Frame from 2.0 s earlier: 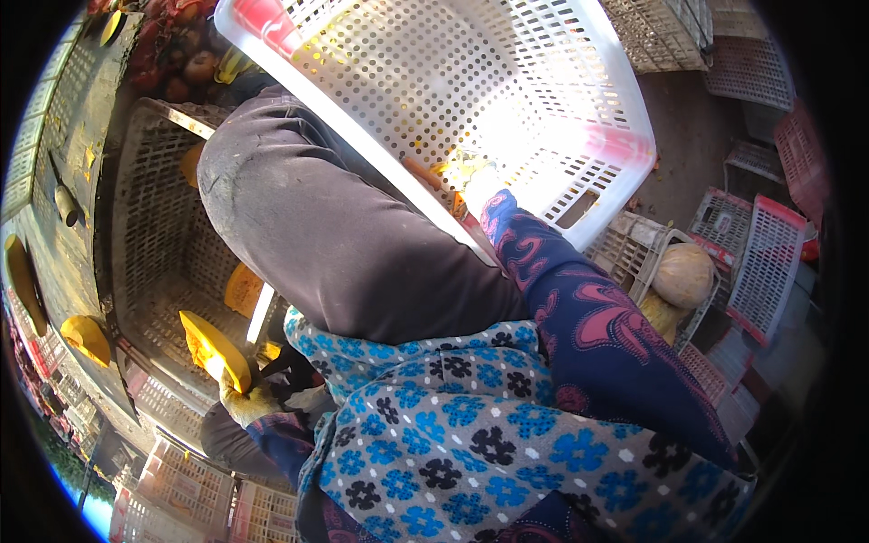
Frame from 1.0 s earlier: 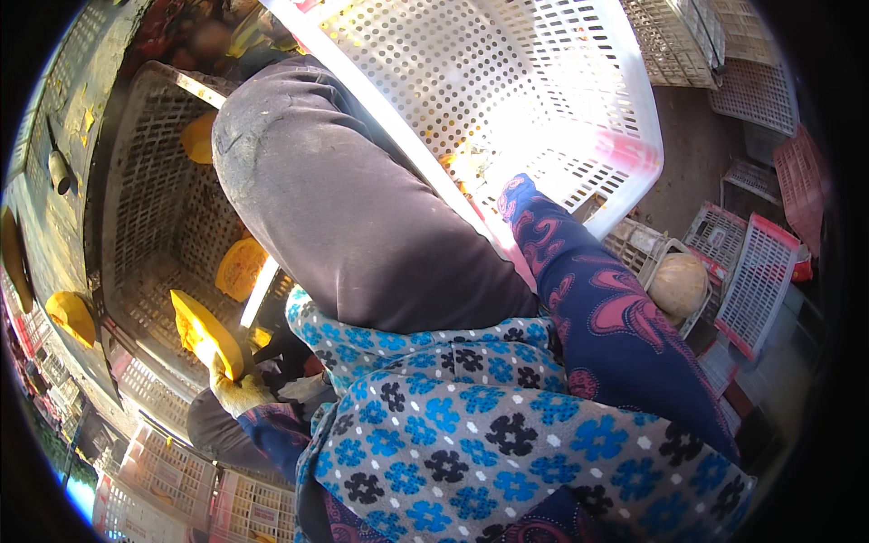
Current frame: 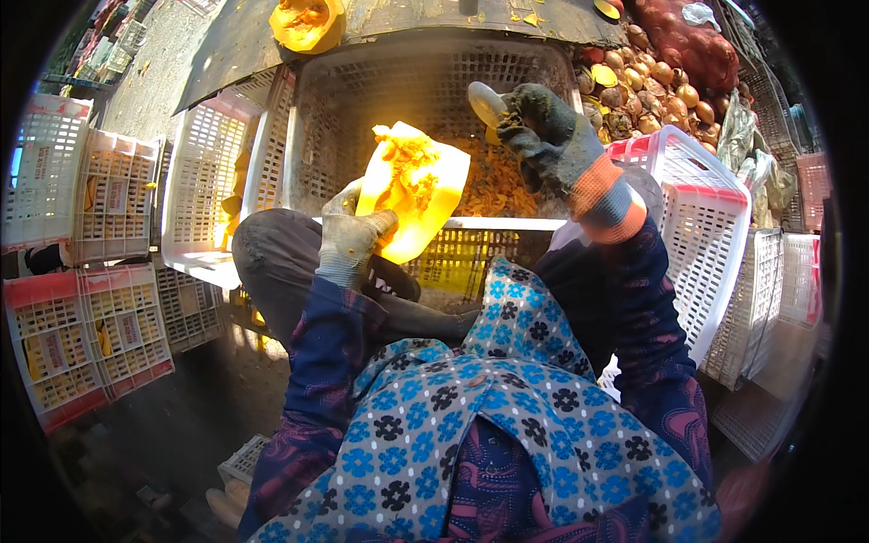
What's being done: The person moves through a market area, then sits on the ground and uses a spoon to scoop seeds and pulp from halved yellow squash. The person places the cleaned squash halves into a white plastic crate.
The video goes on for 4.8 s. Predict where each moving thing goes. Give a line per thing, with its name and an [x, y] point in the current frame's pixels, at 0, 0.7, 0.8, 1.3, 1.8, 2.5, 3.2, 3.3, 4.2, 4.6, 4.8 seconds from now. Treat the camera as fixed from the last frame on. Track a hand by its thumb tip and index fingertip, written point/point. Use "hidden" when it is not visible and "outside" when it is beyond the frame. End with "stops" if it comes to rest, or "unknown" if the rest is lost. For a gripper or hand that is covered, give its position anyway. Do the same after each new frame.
peeled yellow squash half: [413, 187] [397, 168] [394, 163] [382, 172] [391, 178] [393, 174] [396, 199] [394, 197] [394, 206] [396, 205] [396, 216]
metal spoon: [487, 106] [456, 126] [458, 128] [454, 128] [402, 148] [397, 156] [392, 165] [394, 182] [391, 208] stops
left hand: [395, 214]/[386, 184] [368, 175]/[356, 162] [372, 180]/[365, 163] [326, 182]/[351, 168] [380, 180]/[399, 156] [417, 187]/[375, 146] [377, 181]/[400, 158] [368, 183]/[403, 160] [359, 182]/[405, 165] [378, 176]/[390, 161] [384, 186]/[386, 169]
right hand: [510, 136]/[508, 112] [453, 134]/[456, 138] [454, 138]/[454, 145] [457, 132]/[455, 136] [405, 147]/[403, 142] [417, 151]/[404, 160] [396, 173]/[391, 180] [401, 182]/[394, 181] [404, 214]/[392, 205] [405, 209]/[395, 199] [407, 212]/[402, 208]

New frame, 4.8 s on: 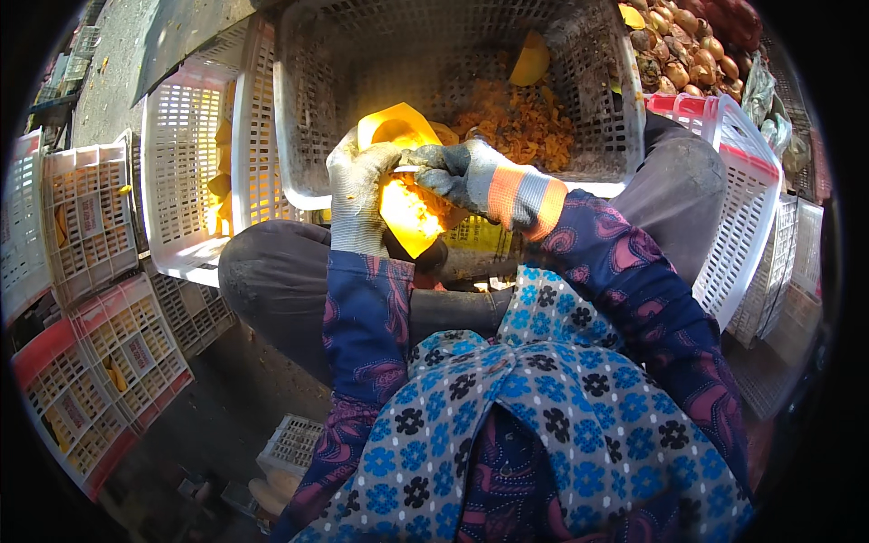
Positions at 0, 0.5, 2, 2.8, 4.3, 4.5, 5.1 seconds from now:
peeled yellow squash half: [407, 182] [416, 167] [411, 126] [415, 123] [385, 119] [380, 118] [367, 123]
metal spoon: [406, 168] [423, 187] [428, 160] [464, 166] [443, 151] [441, 134] [463, 143]
left hand: [390, 150]/[390, 128] [386, 149]/[390, 128] [376, 107]/[372, 85] [383, 103]/[372, 86] [350, 108]/[343, 103] [344, 111]/[332, 102] [330, 122]/[320, 112]
right hand: [419, 175]/[411, 169] [438, 188]/[422, 171] [439, 166]/[432, 145] [470, 168]/[469, 151] [462, 162]/[458, 146] [456, 146]/[455, 124] [469, 145]/[469, 128]

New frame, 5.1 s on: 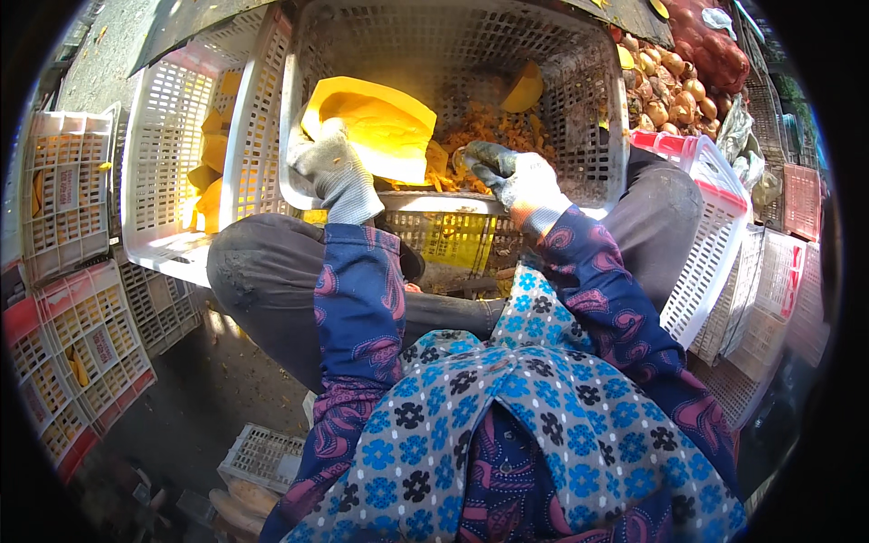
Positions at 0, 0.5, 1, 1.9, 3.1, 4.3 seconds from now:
peeled yellow squash half: [375, 129] [382, 133] [398, 135] [176, 162] hidden hidden
metal spoon: [462, 160] [439, 148] [401, 133] [445, 172] [578, 128] [486, 139]
peeled yellow squash half: [523, 88] [523, 88] [523, 88] [523, 88] [522, 86] [412, 144]
left hand: [338, 123]/[329, 111] [343, 125]/[333, 111] [369, 122]/[357, 99] [150, 164]/[143, 159] [497, 90]/[488, 81] [402, 150]/[395, 132]
right hand: [469, 163]/[468, 146] [452, 160]/[451, 140] [419, 149]/[411, 124] [449, 175]/[441, 159] [573, 139]/[572, 122] [481, 157]/[474, 134]

